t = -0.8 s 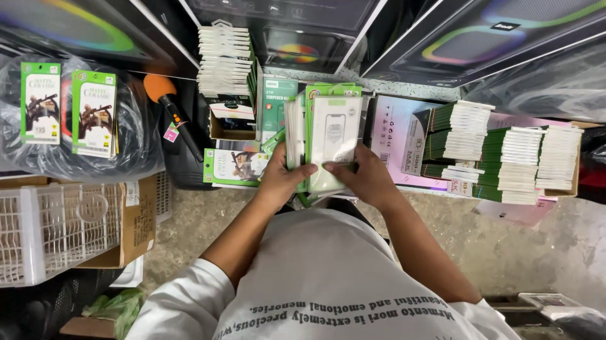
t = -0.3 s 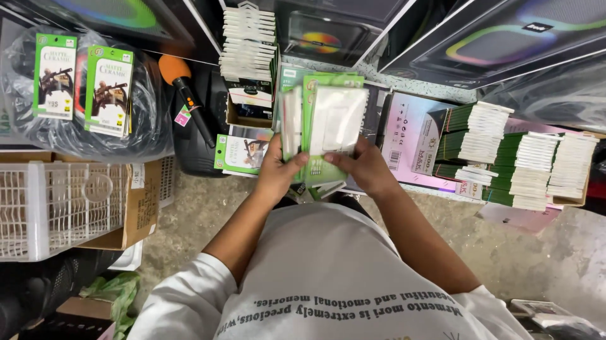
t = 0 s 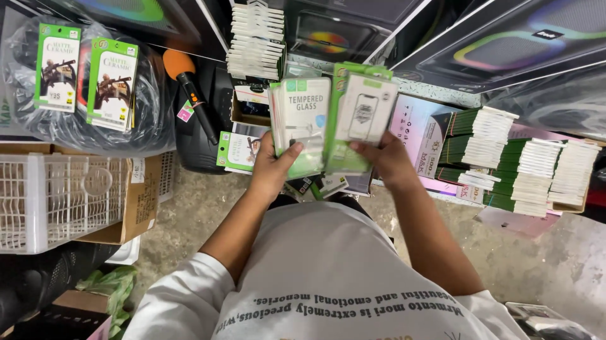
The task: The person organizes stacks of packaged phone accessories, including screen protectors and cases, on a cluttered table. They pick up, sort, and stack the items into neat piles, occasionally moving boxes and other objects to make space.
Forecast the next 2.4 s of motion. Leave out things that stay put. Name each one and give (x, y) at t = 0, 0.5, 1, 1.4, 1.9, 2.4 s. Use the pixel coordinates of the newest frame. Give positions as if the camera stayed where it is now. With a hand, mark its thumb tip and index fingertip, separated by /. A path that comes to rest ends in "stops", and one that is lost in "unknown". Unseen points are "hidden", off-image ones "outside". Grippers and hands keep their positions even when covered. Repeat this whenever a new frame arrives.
stack of tempered glass packs: (301, 127) (286, 158) (302, 133) (325, 149) (321, 158) (315, 129)
left hand: (300, 146)/(293, 132) (262, 165)/(292, 150) (296, 155)/(292, 129) (317, 169)/(303, 131) (317, 174)/(301, 132) (318, 154)/(300, 128)
right hand: (353, 147)/(355, 133) (368, 138)/(377, 131) (367, 127)/(358, 120) (319, 168)/(323, 145) (309, 170)/(312, 150) (362, 157)/(363, 133)

